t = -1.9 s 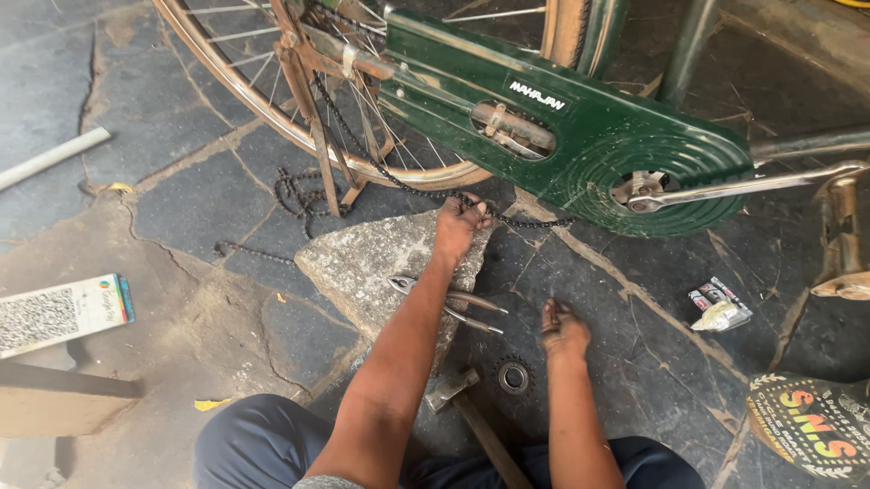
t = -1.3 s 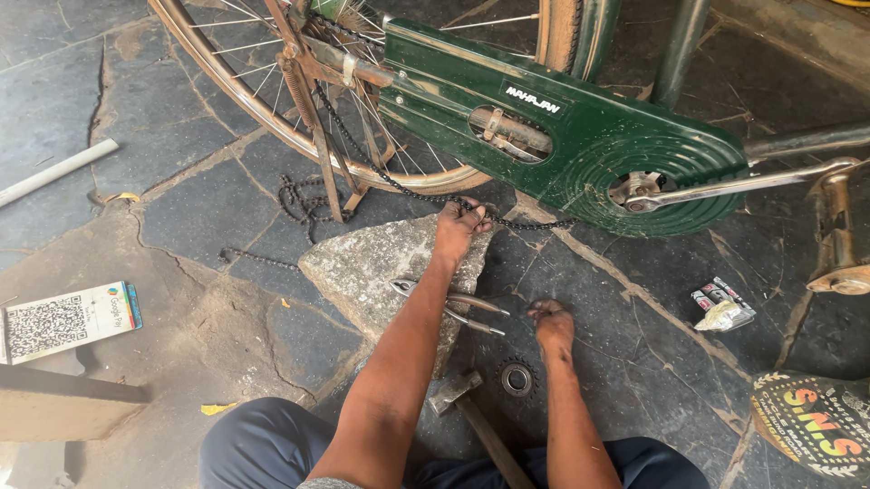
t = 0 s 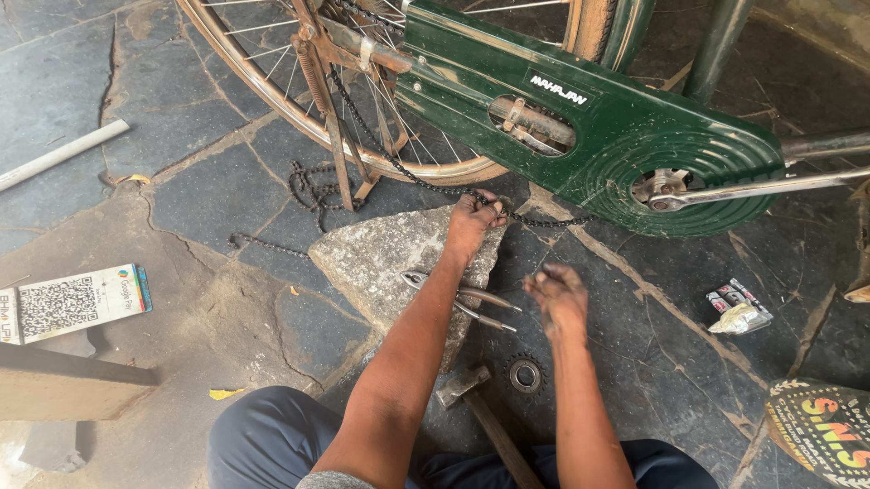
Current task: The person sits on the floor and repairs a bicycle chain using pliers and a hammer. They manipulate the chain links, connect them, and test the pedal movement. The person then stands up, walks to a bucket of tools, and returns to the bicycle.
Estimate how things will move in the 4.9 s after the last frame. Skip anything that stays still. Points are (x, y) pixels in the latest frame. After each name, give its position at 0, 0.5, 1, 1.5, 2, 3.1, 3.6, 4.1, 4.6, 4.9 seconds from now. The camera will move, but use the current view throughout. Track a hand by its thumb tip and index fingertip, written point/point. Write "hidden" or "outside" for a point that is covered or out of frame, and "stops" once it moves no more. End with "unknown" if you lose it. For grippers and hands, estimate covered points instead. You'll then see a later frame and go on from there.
black bicycle chain: (474, 196) (477, 196) (476, 196) (477, 197) (475, 197) (460, 206) (465, 216) (470, 219) (467, 205) (462, 204)
left hand: (497, 205)/(493, 199) (502, 207)/(496, 199) (504, 210)/(500, 200) (502, 213)/(498, 197) (502, 213)/(498, 197) (484, 212)/(481, 218) (486, 224)/(490, 208) (485, 228)/(488, 211) (487, 217)/(492, 208) (486, 211)/(490, 205)
right hand: (540, 276)/(543, 268) (519, 217)/(527, 208) (517, 215)/(523, 207) (516, 220)/(521, 207) (516, 223)/(518, 211) (515, 217)/(516, 208) (508, 221)/(507, 210) (506, 225)/(506, 213) (504, 216)/(503, 204) (480, 237)/(485, 228)

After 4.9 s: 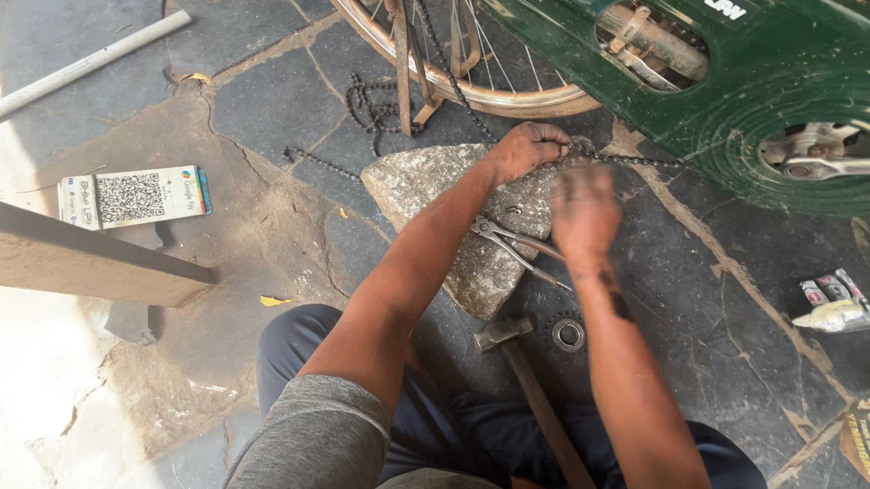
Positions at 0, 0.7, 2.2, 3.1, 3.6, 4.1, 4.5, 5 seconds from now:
metal pliers: (513, 243) (513, 243) (513, 243) (513, 243) (513, 243) (557, 260) (579, 222) (582, 213)
right hand: (553, 182)/(560, 172) (526, 205)/(530, 194) (583, 167)/(587, 154) (582, 163)/(582, 158) (523, 264)/(547, 221) (571, 289)/(568, 292) (580, 268)/(567, 249) (594, 251)/(572, 228)

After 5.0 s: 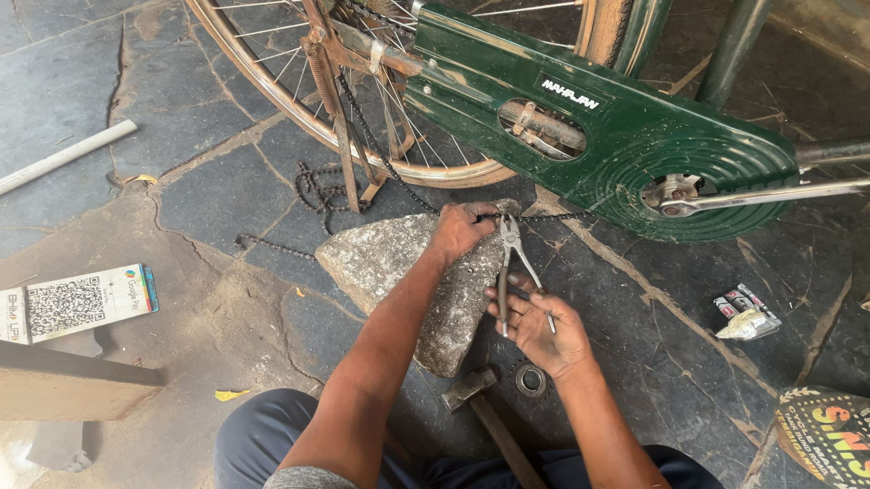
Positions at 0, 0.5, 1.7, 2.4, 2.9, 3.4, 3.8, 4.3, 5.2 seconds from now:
metal pliers: (515, 264) (513, 268) (509, 280) (514, 274) (513, 274) (516, 274) (520, 275) (518, 272) (497, 274)
right hand: (531, 295)/(511, 278) (531, 292)/(508, 277) (517, 327)/(494, 290) (522, 321)/(502, 288) (520, 326)/(497, 293) (530, 323)/(503, 291) (534, 313)/(516, 298) (531, 301)/(515, 299) (498, 269)/(502, 285)

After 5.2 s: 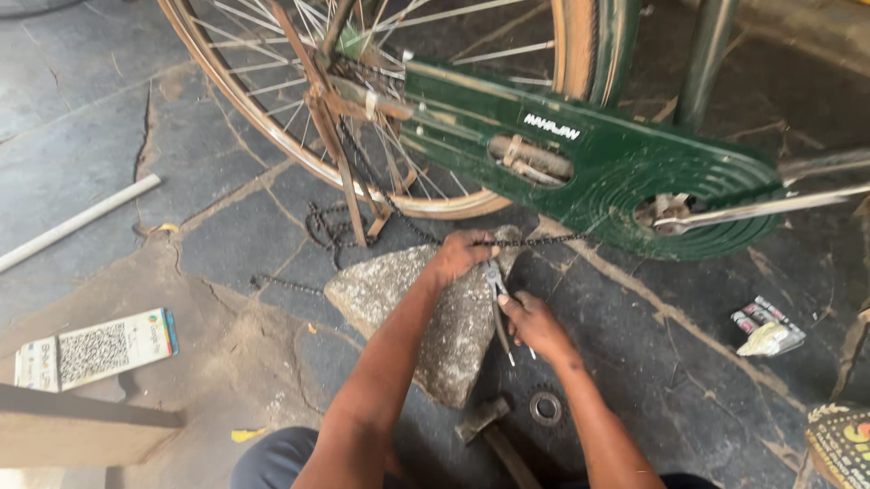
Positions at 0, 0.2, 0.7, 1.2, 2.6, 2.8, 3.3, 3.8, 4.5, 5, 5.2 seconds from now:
right hand: (501, 296)/(506, 312) (499, 282)/(513, 291) (506, 244)/(506, 249) (509, 246)/(507, 250) stops

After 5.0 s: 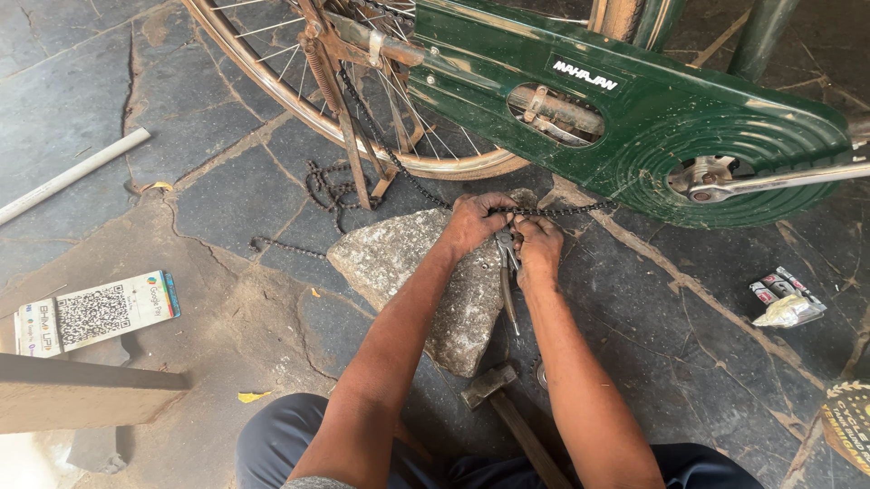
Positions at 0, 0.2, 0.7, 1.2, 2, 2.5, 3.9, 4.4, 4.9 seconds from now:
right hand: (519, 218)/(519, 220) (520, 217)/(520, 219) (515, 217)/(518, 220) (521, 218)/(522, 221) (526, 216)/(524, 220) (527, 216)/(522, 219) (530, 217)/(527, 209) (530, 206)/(527, 197) (540, 216)/(538, 200)

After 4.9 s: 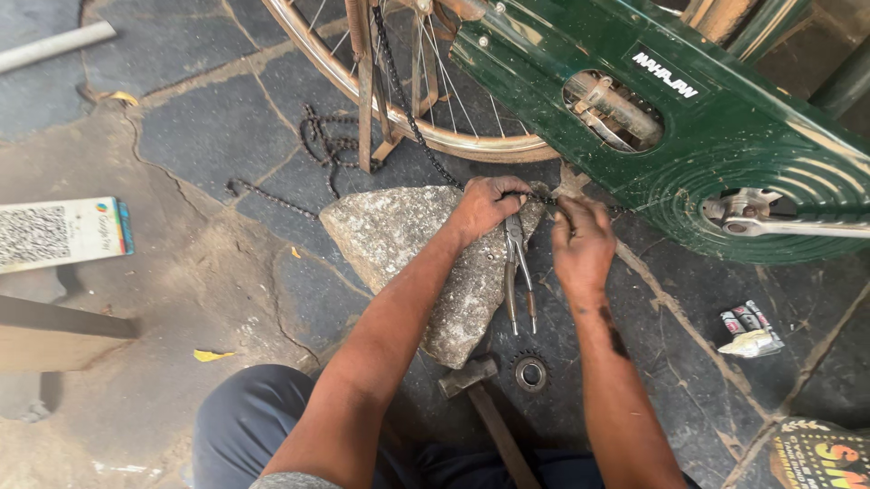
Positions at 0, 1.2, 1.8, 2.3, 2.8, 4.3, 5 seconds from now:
right hand: (562, 215)/(563, 198) (558, 205)/(561, 187) (527, 210)/(532, 197) (528, 209)/(541, 194) (527, 211)/(539, 199) (584, 243)/(583, 232) (580, 237)/(584, 229)

